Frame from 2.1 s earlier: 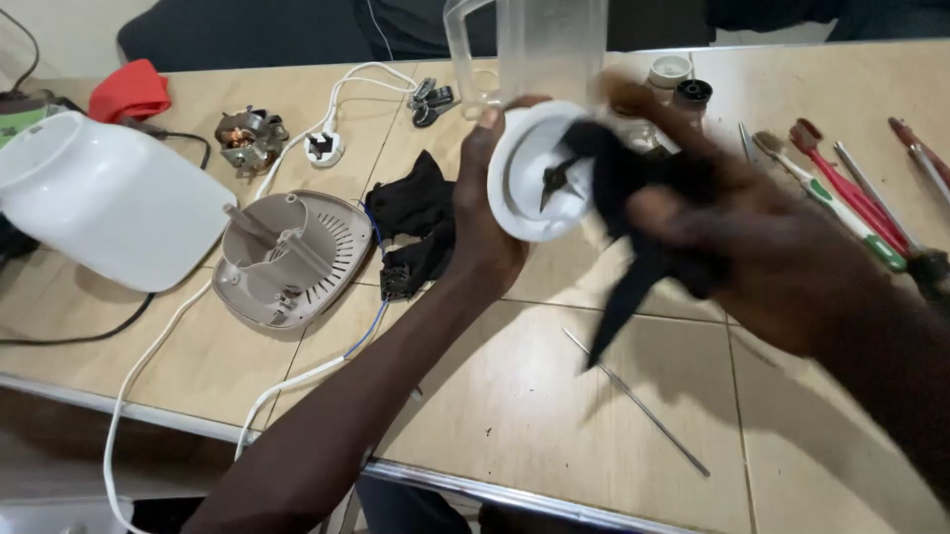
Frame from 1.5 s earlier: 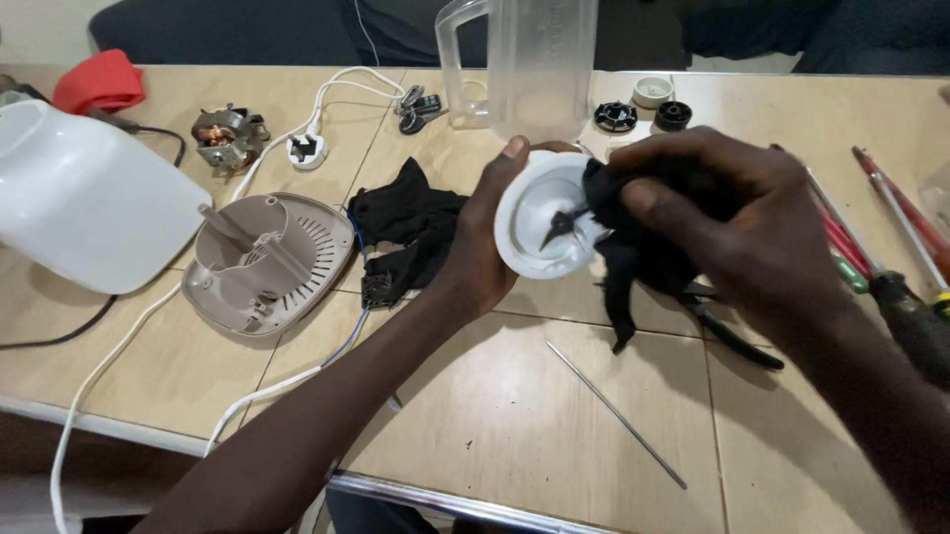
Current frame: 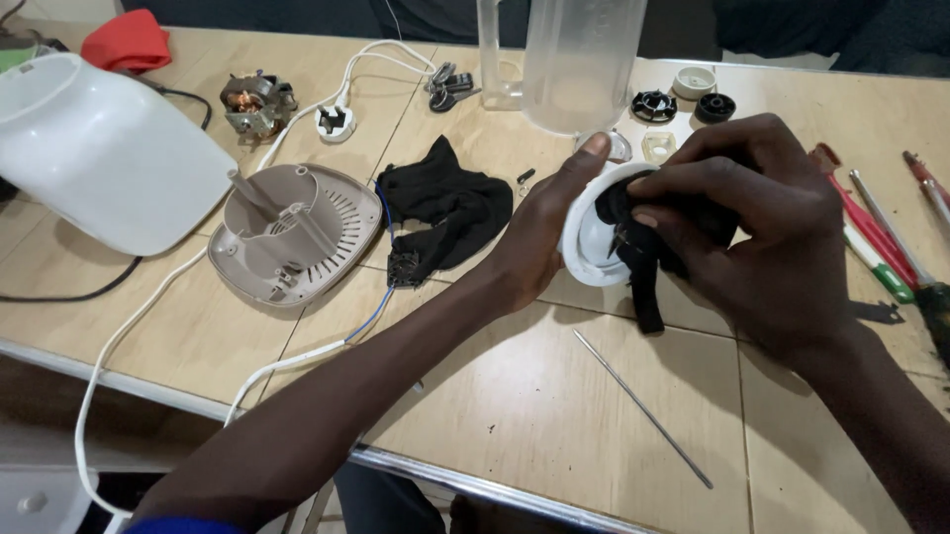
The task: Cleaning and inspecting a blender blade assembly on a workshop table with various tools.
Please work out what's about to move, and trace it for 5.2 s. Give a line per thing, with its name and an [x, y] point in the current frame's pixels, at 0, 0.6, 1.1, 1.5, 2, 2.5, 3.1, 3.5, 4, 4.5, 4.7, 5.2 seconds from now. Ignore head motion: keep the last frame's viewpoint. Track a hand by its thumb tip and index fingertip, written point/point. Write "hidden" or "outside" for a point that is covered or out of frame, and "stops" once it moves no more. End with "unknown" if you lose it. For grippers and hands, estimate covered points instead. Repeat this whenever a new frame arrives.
white blender blade assembly: [609, 225] [597, 190] [558, 171] [570, 185] [579, 190] [583, 215] [577, 196] [583, 194] [585, 209] [583, 213] [579, 207] [587, 201]
black cloth rag: [653, 245] [605, 290] [836, 113] [698, 176] [627, 251] [650, 243] [624, 261] [693, 233] [637, 272] [628, 275] [625, 270] [670, 275]
left hand: [601, 142]/[633, 192] [566, 123]/[607, 129] [517, 96]/[548, 122] [541, 103]/[602, 148] [544, 113]/[585, 151] [576, 135]/[605, 157] [544, 126]/[591, 162] [555, 124]/[587, 151] [573, 139]/[611, 172] [569, 145]/[612, 165] [565, 143]/[603, 170] [560, 132]/[597, 154]
right hand: [642, 205]/[645, 176] [599, 232]/[622, 242] [903, 75]/[912, 13] [680, 205]/[686, 99] [600, 222]/[622, 213] [621, 209]/[597, 176] [584, 245]/[593, 217] [714, 142]/[698, 132] [609, 222]/[609, 194] [604, 213]/[616, 198] [624, 190]/[641, 179] [643, 202]/[648, 175]

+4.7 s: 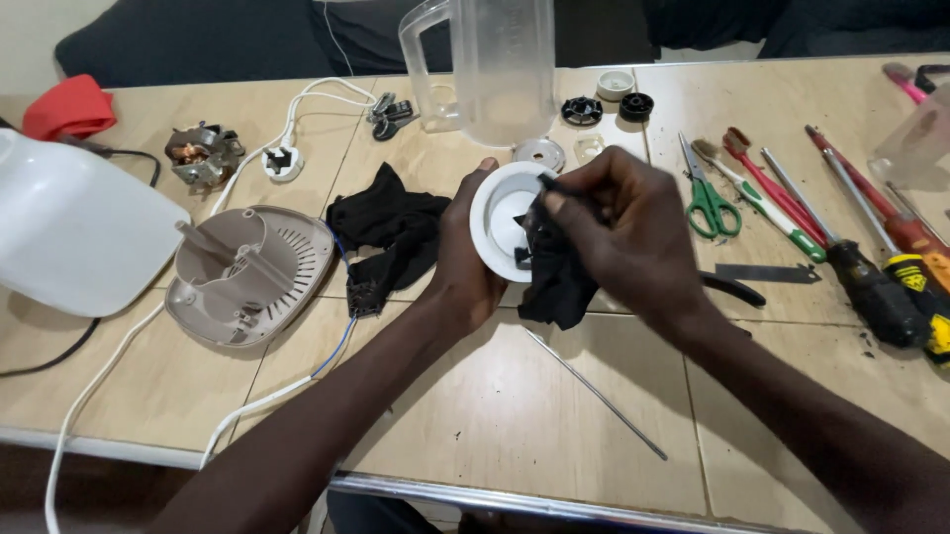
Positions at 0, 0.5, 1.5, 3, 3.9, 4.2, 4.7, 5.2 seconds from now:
white blender blade assembly: [512, 221] [517, 214] [531, 219] [521, 265] [501, 206] [497, 188] [512, 192] [518, 186]
black cloth rag: [557, 274] [586, 275] [604, 285] [560, 305] [532, 283] [553, 295] [544, 289] [599, 267]
left hand: [490, 164]/[528, 184] [481, 155]/[520, 171] [500, 152]/[535, 168] [530, 176]/[549, 212] [463, 154]/[499, 176] [454, 149]/[490, 179] [475, 147]/[518, 185] [461, 136]/[530, 165]
right hand: [544, 201]/[558, 190] [553, 211]/[552, 187] [572, 231]/[564, 219] [530, 250]/[516, 258] [530, 256]/[505, 233] [539, 231]/[499, 205] [526, 251]/[510, 212] [587, 200]/[570, 167]

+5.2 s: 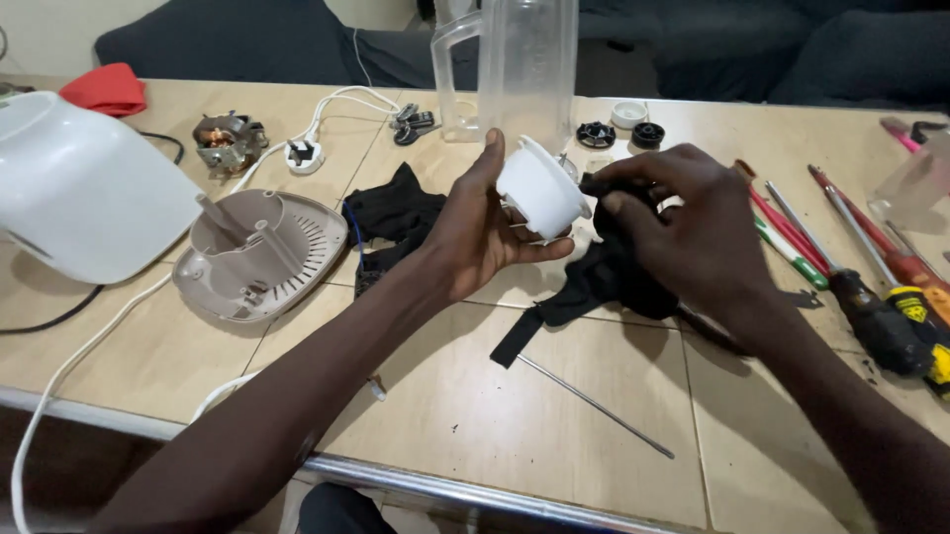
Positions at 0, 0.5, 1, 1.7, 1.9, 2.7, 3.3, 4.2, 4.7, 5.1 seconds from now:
white blender blade assembly: [542, 188] [555, 210] [558, 279] [545, 243] [550, 253] [350, 137] [342, 147] [329, 163] stops
black cloth rag: [616, 270] [631, 276] [595, 250] [589, 294] [599, 311] [566, 318] [569, 308] [567, 310] [609, 268] [576, 290]
small grey plastic disc: [561, 175] [561, 175] [561, 175] [561, 175] [561, 175] [561, 175] [561, 175] [550, 139] [551, 195] [555, 195]
left hand: [494, 132]/[554, 172] [509, 135]/[584, 200] [526, 168]/[537, 217] [520, 150]/[582, 162] [530, 158]/[593, 178] [382, 122]/[330, 87] [428, 147]/[403, 118] [555, 147]/[540, 141] [519, 131]/[577, 172] [549, 154]/[568, 173]
right hand: [609, 204]/[595, 171] [615, 195]/[594, 186] [575, 252]/[546, 210] [578, 214]/[565, 180] [579, 198]/[583, 163] [549, 294]/[547, 278] [567, 317]/[544, 300] [560, 303]/[536, 286] [577, 196]/[579, 171] [548, 211]/[543, 207]

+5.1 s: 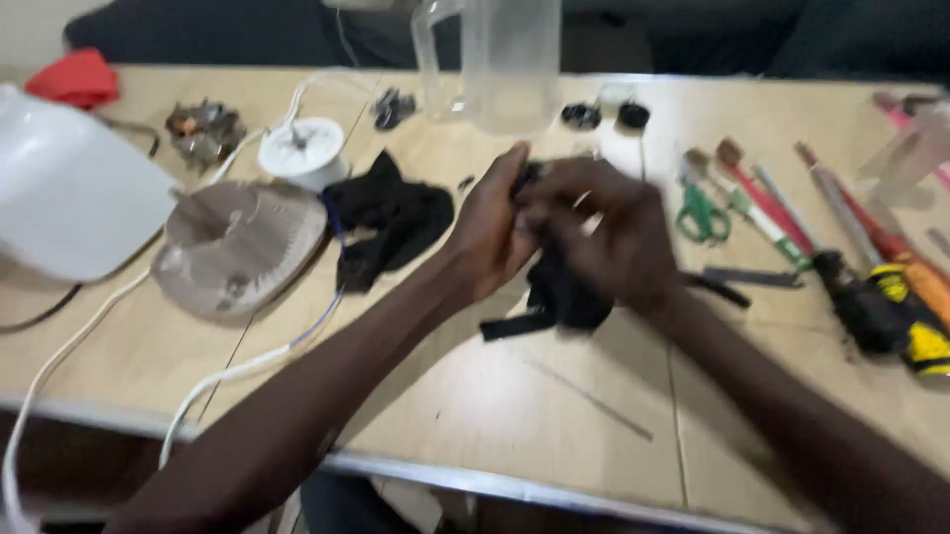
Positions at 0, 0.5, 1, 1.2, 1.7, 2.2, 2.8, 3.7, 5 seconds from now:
black cloth rag: [561, 282] [573, 281] [638, 230] [604, 254] [602, 266] [602, 270] [611, 263] [641, 217] [620, 276]
small grey plastic disc: [540, 185] [544, 185] [549, 185] [562, 178] [566, 182] [574, 182] [580, 201] [578, 157] [622, 190]
left hand: [533, 139]/[553, 159] [555, 144]/[584, 178] [494, 125]/[579, 152] [549, 143]/[589, 143] [579, 191]/[589, 145] [569, 206]/[597, 140] [572, 221]/[610, 160] [576, 165]/[570, 115] [619, 201]/[636, 138]
right hand: [532, 201]/[526, 198] [547, 196]/[553, 188] [626, 137]/[622, 134] [587, 181]/[587, 166] [579, 188]/[581, 175] [586, 191]/[587, 179] [601, 182]/[595, 165] [641, 138]/[628, 128] [596, 201]/[605, 176]

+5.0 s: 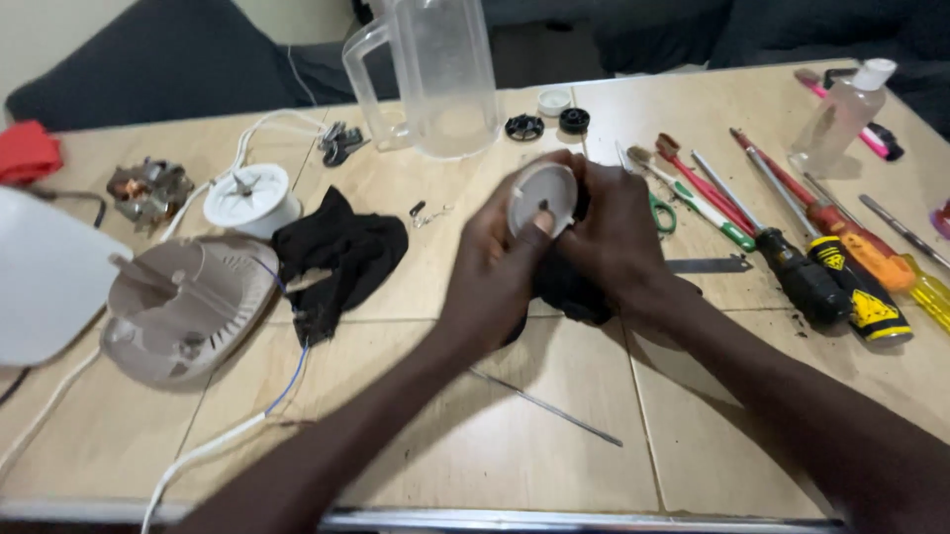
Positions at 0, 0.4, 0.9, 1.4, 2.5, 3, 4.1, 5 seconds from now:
black cloth rag: [572, 282] [548, 239] [553, 265] [553, 269] [537, 275] [552, 268] [552, 271] [538, 275]
small grey plastic disc: [542, 203] [480, 185] [507, 201] [504, 204] [495, 203] [512, 207] [520, 210] [484, 192]
left hand: [552, 211]/[559, 148] [497, 201]/[488, 143] [526, 214]/[536, 163] [520, 222]/[529, 159] [507, 209]/[522, 162] [516, 225]/[526, 170] [525, 224]/[539, 177] [496, 206]/[486, 155]
right hand: [537, 212]/[541, 186] [532, 171]/[530, 146] [525, 183]/[511, 176] [511, 180]/[520, 164] [514, 191]/[501, 170] [532, 197]/[531, 183] [535, 166]/[537, 162] [509, 212]/[501, 197]

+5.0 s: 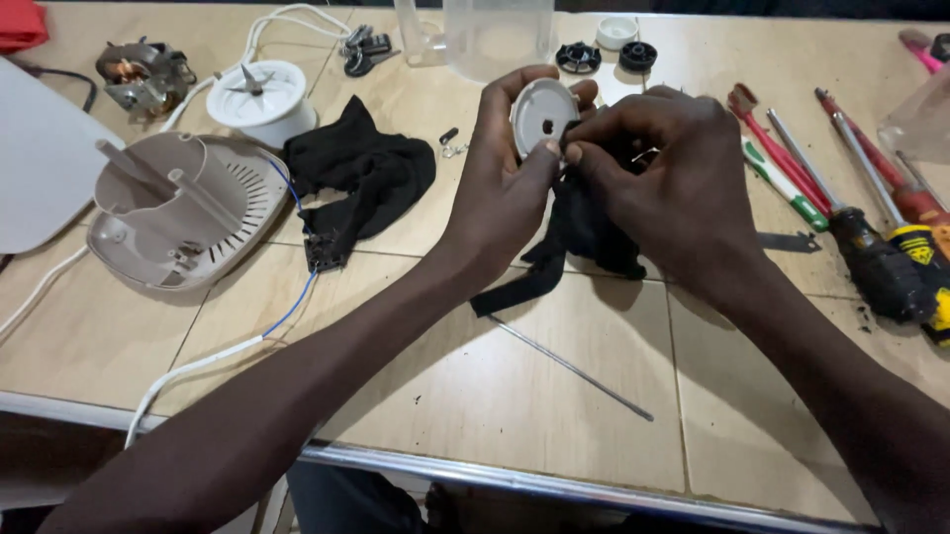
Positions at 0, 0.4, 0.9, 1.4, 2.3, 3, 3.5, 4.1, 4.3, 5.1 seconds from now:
black cloth rag: [591, 230] [608, 220] [644, 159] [570, 232] [614, 198] [595, 227] [622, 182] [620, 211] [615, 212] [628, 197]
small grey plastic disc: [545, 123] [568, 143] [545, 113] [551, 106] [564, 137] [571, 135] [555, 119] [555, 115] [556, 116] [567, 119]
left hand: [556, 143]/[556, 77] [576, 163]/[599, 105] [554, 133]/[561, 61] [547, 94]/[576, 58] [575, 124]/[596, 120] [590, 132]/[609, 111] [554, 111]/[570, 103] [554, 104]/[571, 97] [552, 107]/[573, 106] [578, 117]/[591, 96]
right hand: [569, 151]/[562, 133] [597, 116]/[604, 102] [668, 53]/[659, 36] [559, 165]/[555, 168] [600, 101]/[611, 79] [604, 118]/[597, 99] [662, 89]/[669, 89] [639, 163]/[633, 143] [640, 146]/[606, 137] [614, 113]/[598, 94]

